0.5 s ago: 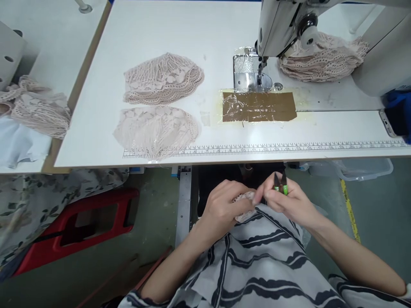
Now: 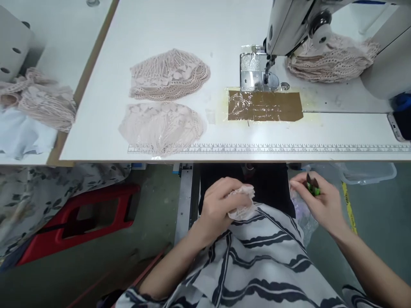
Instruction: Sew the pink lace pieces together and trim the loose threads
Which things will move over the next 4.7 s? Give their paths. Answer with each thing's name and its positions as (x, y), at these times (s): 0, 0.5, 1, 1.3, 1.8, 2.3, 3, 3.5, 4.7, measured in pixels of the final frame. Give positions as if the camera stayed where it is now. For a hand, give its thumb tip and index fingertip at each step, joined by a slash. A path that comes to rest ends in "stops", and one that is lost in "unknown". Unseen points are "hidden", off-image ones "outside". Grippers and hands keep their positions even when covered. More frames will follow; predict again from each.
pink lace piece: (243, 202) (263, 194) (258, 188) (259, 186) (261, 184) (258, 188) (259, 192) (260, 194) (254, 188)
green and black thread snips: (313, 186) (292, 186) (284, 184) (286, 185) (287, 186) (286, 202) (282, 198) (290, 192) (282, 189)
left hand: (250, 201)/(254, 206) (246, 194)/(254, 177) (256, 190)/(253, 195) (243, 178)/(242, 196) (256, 189)/(255, 192) (261, 194)/(260, 201) (263, 194)/(264, 203) (263, 194)/(262, 209) (248, 186)/(251, 188)
right hand: (292, 184)/(293, 184) (275, 185)/(272, 184) (266, 195)/(265, 179) (267, 195)/(270, 178) (268, 191)/(270, 176) (271, 196)/(265, 191) (269, 195)/(264, 191) (274, 189)/(272, 191) (269, 192)/(271, 198)

